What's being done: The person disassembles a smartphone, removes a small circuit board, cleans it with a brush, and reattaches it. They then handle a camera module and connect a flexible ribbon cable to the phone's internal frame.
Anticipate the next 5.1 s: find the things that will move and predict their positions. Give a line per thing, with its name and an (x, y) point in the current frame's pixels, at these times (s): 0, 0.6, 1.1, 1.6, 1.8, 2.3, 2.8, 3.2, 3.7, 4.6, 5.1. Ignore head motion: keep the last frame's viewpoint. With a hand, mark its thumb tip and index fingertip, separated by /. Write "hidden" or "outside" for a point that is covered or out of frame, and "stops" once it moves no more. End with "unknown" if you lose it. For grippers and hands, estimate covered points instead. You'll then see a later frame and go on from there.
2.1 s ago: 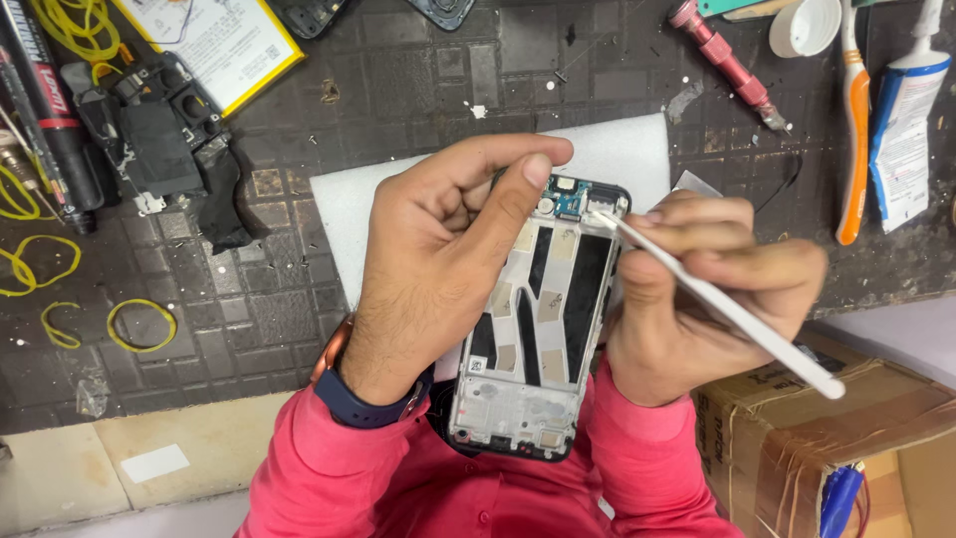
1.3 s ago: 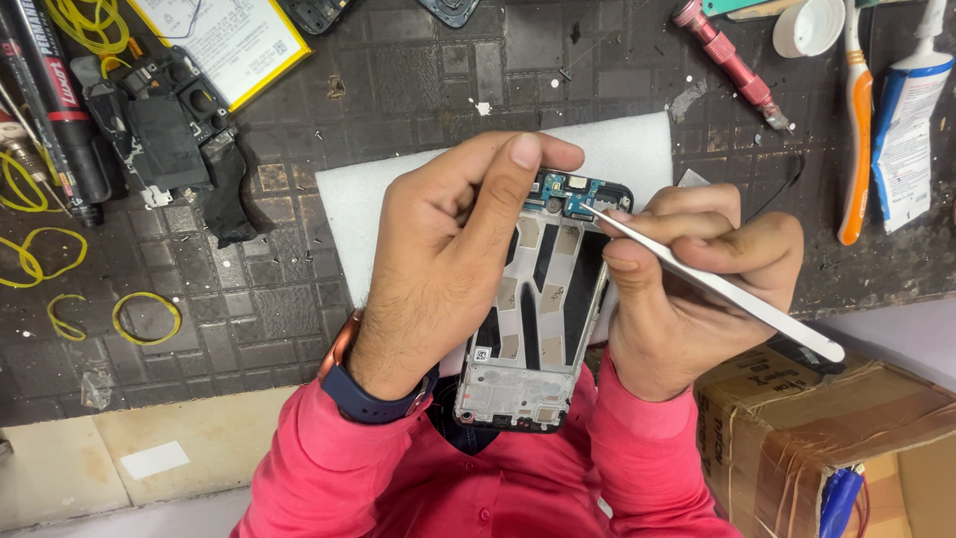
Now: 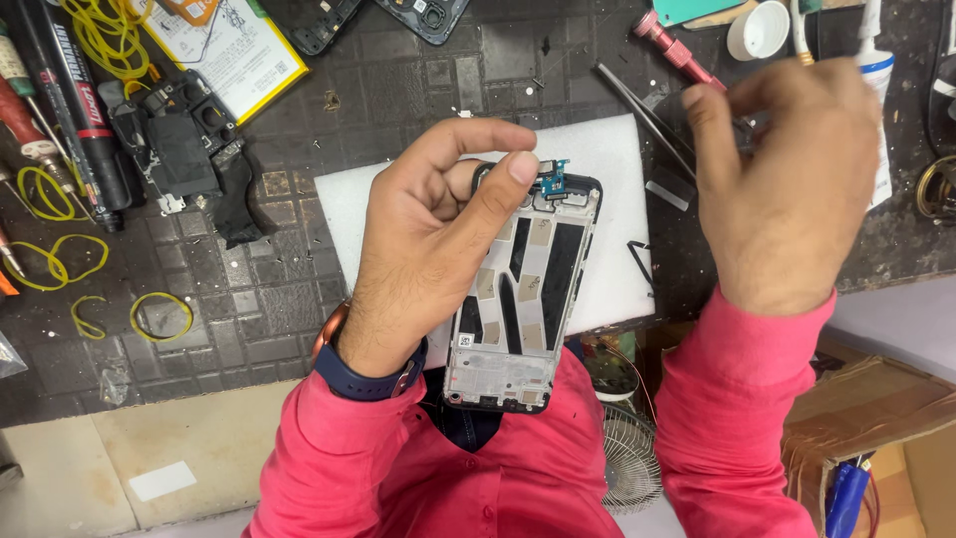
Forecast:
smartphone inner frame: (523, 288) (520, 278) (441, 123) (380, 167) (382, 165) (392, 172) (389, 170) (392, 171) (390, 176) stops
small blue circuit board: (547, 178) (559, 183) (603, 112) (512, 235) (508, 253) (528, 246) (507, 273) (505, 275) (500, 276) (491, 281) (488, 277)
left hand: (521, 170)/(530, 144) (377, 113)/(492, 138) (120, 224)/(363, 48) (369, 156)/(427, 104) (378, 146)/(447, 111) (369, 146)/(476, 117) (365, 138)/(486, 118) (371, 145)/(490, 120) (385, 140)/(486, 123) (394, 144)/(477, 140) (397, 147)/(471, 143)
right hand: (694, 82)/(734, 112) (584, 244)/(577, 146) (571, 160)/(616, 69) (534, 252)/(530, 187) (517, 265)/(506, 222) (545, 255)/(547, 212) (547, 258)/(530, 234) (540, 260)/(535, 240) (533, 256)/(528, 244) (514, 271)/(517, 252) (503, 264)/(513, 238)

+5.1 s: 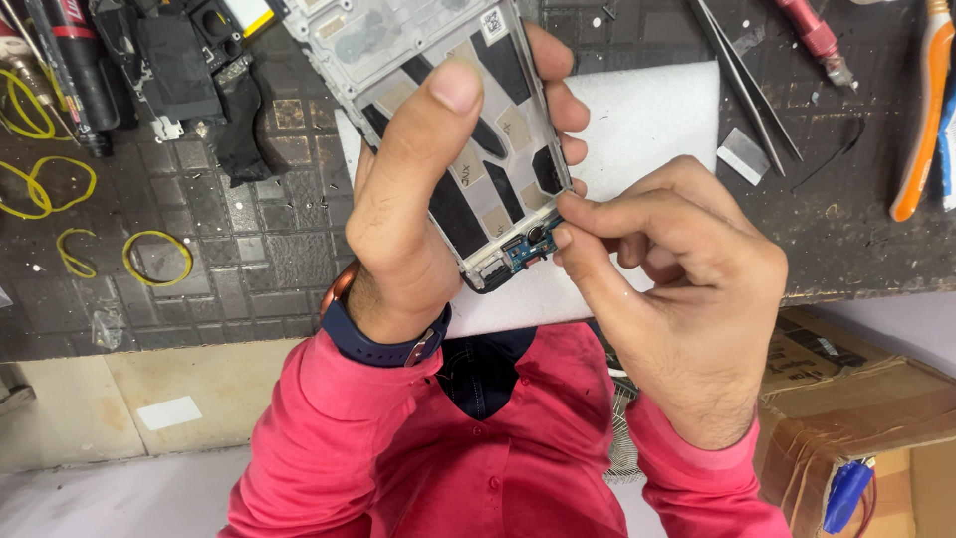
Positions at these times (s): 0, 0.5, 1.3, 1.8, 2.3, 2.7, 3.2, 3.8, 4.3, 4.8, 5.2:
smartphone inner frame: (430, 114) (424, 111) (415, 110) (411, 110) (398, 102) (409, 93) (446, 106) (405, 103) (364, 104) (369, 107) (382, 115)
small blue circuit board: (535, 245) (536, 241) (557, 224) (564, 225) (673, 206) (815, 251) (728, 329) (744, 206) (618, 188) (622, 204) (620, 217)
left hand: (454, 65)/(540, 73) (432, 77)/(532, 70) (424, 97)/(516, 69) (436, 100)/(514, 76) (424, 87)/(506, 55) (439, 91)/(520, 48) (485, 86)/(533, 24) (415, 95)/(496, 35) (362, 108)/(444, 28) (372, 126)/(447, 45) (374, 111)/(470, 31)
right hand: (553, 230)/(571, 200) (569, 228)/(583, 203) (538, 255)/(621, 163) (531, 258)/(609, 178) (705, 205)/(746, 213) (809, 295)/(867, 299) (704, 358)/(805, 381) (752, 207)/(810, 225) (608, 235)/(615, 207) (620, 253)/(633, 206) (565, 235)/(587, 218)

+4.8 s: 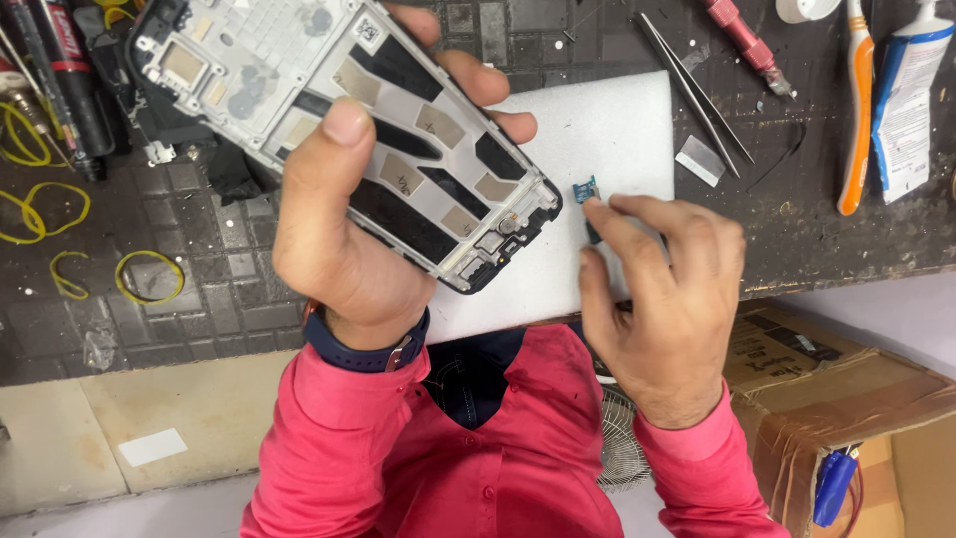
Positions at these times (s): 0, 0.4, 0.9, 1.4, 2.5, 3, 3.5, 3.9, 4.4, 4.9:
smartphone inner frame: (344, 120) (355, 124) (406, 133) (442, 138) (476, 204) stops
small blue circuit board: (589, 203) (586, 214) (586, 214) (586, 214) (581, 212) (584, 206) (600, 169) (592, 1) (602, 2) (605, 7)
tiny black rubber gasket: hidden hidden (647, 198) (663, 197) hidden (673, 176) (666, 115) (659, 55) outside outside
left hand: (346, 135)/(412, 64) (346, 121)/(431, 50) (367, 88)/(458, 39) (470, 178)/(350, 73) (582, 242)/(582, 174) (598, 230)/(591, 181) (620, 187)/(606, 144) (619, 13)/outside (612, 13)/outside (620, 8)/outside
right hand: (592, 249)/(597, 204) (538, 235)/(556, 217) (658, 208)/(675, 215) (684, 200)/(670, 190) (680, 184)/(687, 182) (678, 181)/(695, 182) outside outside outside outside

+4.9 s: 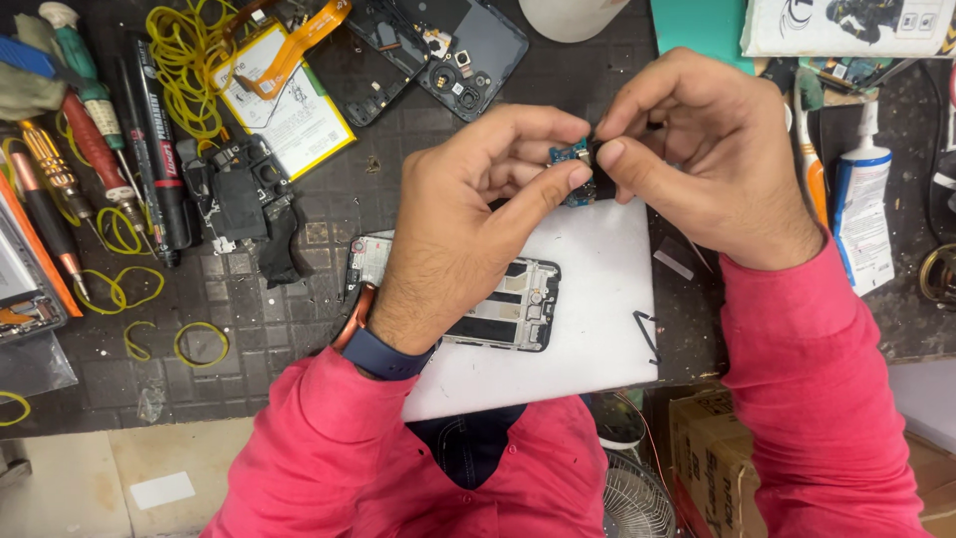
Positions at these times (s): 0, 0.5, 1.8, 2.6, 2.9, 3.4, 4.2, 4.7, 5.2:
small blue circuit board: (574, 167) (569, 165) (565, 162) (579, 172) (585, 183) (593, 185) (518, 171) (489, 176) (498, 183)
tiny black rubber gasket: (595, 138) (589, 152) hidden hidden hidden hidden hidden (585, 161) (593, 164)
left hand: (581, 172)/(579, 127) (579, 173)/(579, 124) (538, 148)/(568, 131) (554, 157)/(583, 142) (568, 169)/(598, 153) (574, 179)/(602, 163) (520, 188)/(524, 180) (562, 164)/(559, 169) (575, 172)/(590, 176)
right hand: (606, 146)/(615, 133) (598, 157)/(600, 134) (658, 183)/(652, 200) (560, 212)/(626, 182) (551, 244)/(618, 194) (568, 241)/(621, 194) (633, 150)/(593, 73) (581, 170)/(611, 143) (579, 184)/(613, 164)

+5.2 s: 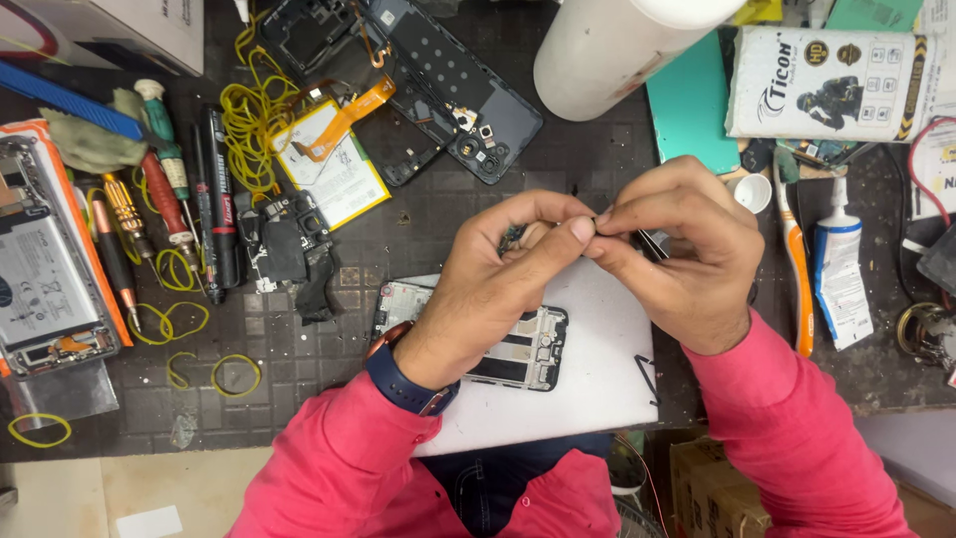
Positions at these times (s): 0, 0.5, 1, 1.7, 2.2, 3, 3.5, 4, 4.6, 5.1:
small blue circuit board: (512, 236) (508, 232) (511, 229) (509, 231) (510, 234) (518, 240) (511, 241) (521, 222) (570, 216) (602, 233)
tiny black rubber gasket: (595, 221) (590, 208) (593, 210) (593, 212) (591, 213) (594, 226) (589, 234) (621, 210) (623, 209) (611, 203)
left hand: (579, 228)/(592, 231) (571, 215)/(584, 217) (580, 219)/(590, 221) (577, 220)/(587, 226) (582, 230)/(586, 224) (592, 242)/(587, 238) (590, 247)/(581, 241) (524, 257)/(542, 218) (590, 245)/(586, 176) (585, 236)/(599, 208)
right hand: (583, 238)/(611, 222) (600, 222)/(611, 205) (603, 221)/(612, 204) (605, 215)/(608, 202) (604, 226)/(607, 209) (608, 226)/(608, 221) (603, 232)/(602, 211) (640, 202)/(639, 200) (633, 203)/(643, 208) (620, 199)/(641, 202)

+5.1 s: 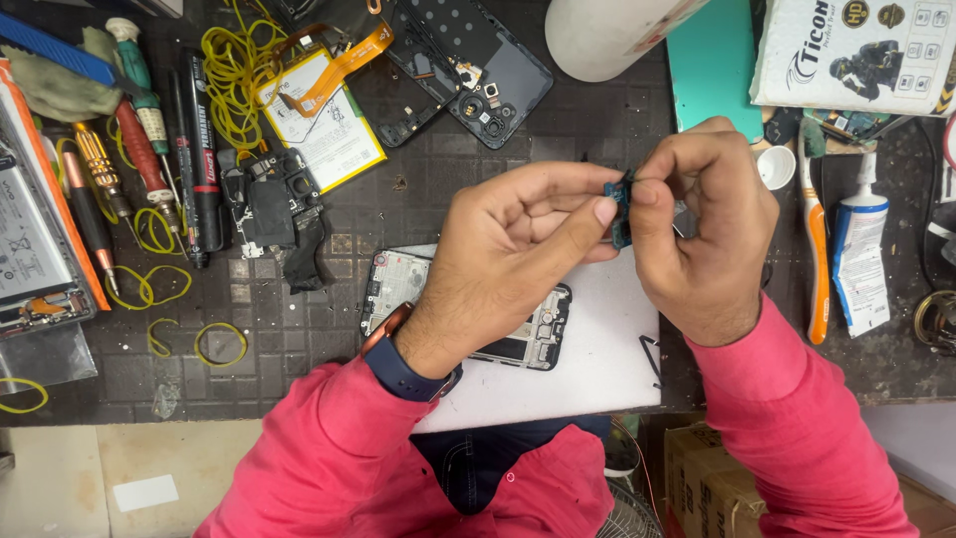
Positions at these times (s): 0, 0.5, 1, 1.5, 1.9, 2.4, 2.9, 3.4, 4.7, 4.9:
smartphone inner frame: (508, 329) (508, 329) (508, 329) (508, 329) (508, 329) (508, 329) (508, 329) (508, 329) (476, 310) (478, 307)
small blue circuit board: (618, 209) (610, 205) (604, 201) (603, 198) (609, 191) (770, 162) (645, 231) (635, 228) (570, 306) (568, 318)
left hand: (600, 212)/(616, 182) (587, 204)/(590, 196) (584, 199)/(584, 187) (587, 203)/(582, 190) (591, 212)/(592, 191) (612, 205)/(607, 203) (607, 217)/(608, 197) (597, 216)/(580, 205) (456, 374)/(419, 241) (442, 366)/(424, 239)
right hand: (640, 173)/(663, 177) (631, 178)/(657, 183) (622, 189)/(644, 173) (624, 191)/(645, 161) (617, 207)/(634, 182) (761, 162)/(814, 135) (629, 237)/(650, 212) (645, 232)/(642, 212) (591, 313)/(568, 288) (578, 318)/(558, 285)

